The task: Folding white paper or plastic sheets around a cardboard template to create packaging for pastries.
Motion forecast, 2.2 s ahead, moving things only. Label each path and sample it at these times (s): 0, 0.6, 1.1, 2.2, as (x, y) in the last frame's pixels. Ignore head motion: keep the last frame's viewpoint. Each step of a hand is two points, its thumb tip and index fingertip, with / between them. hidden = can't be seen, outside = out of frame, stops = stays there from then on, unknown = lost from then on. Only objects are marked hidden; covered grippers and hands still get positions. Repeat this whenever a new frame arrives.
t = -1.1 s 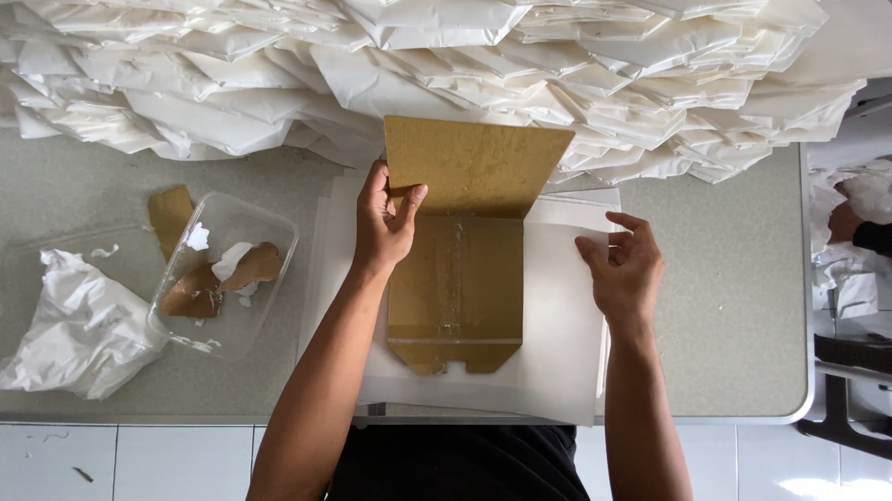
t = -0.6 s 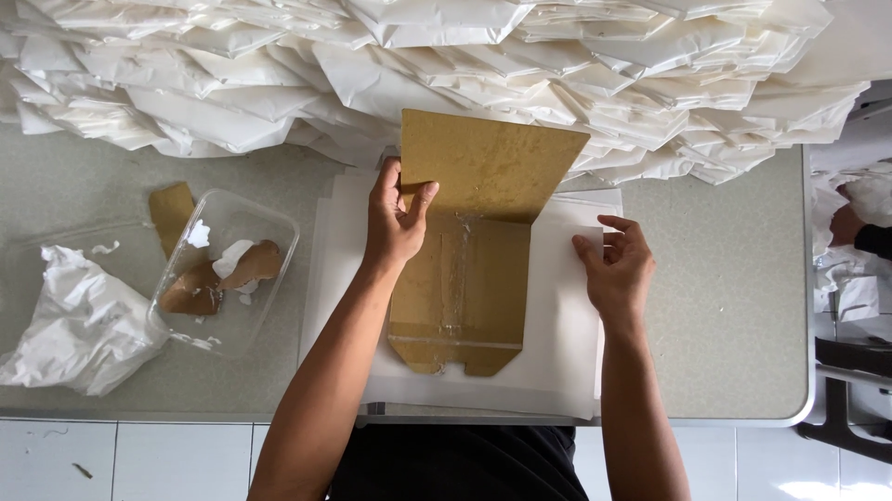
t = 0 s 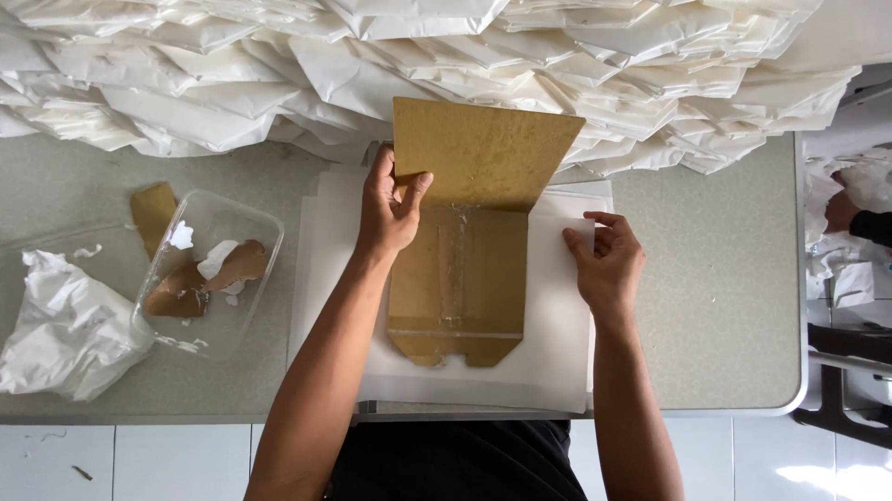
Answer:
white paper sheet: (541, 309) (539, 312) (484, 316) (478, 323)
left hand: (430, 174)/(420, 162) (425, 181)/(414, 169) (426, 184)/(414, 176) (424, 181)/(393, 155)
right hand: (567, 234)/(586, 220) (554, 238)/(572, 220) (484, 234)/(494, 228) (467, 281)/(474, 238)

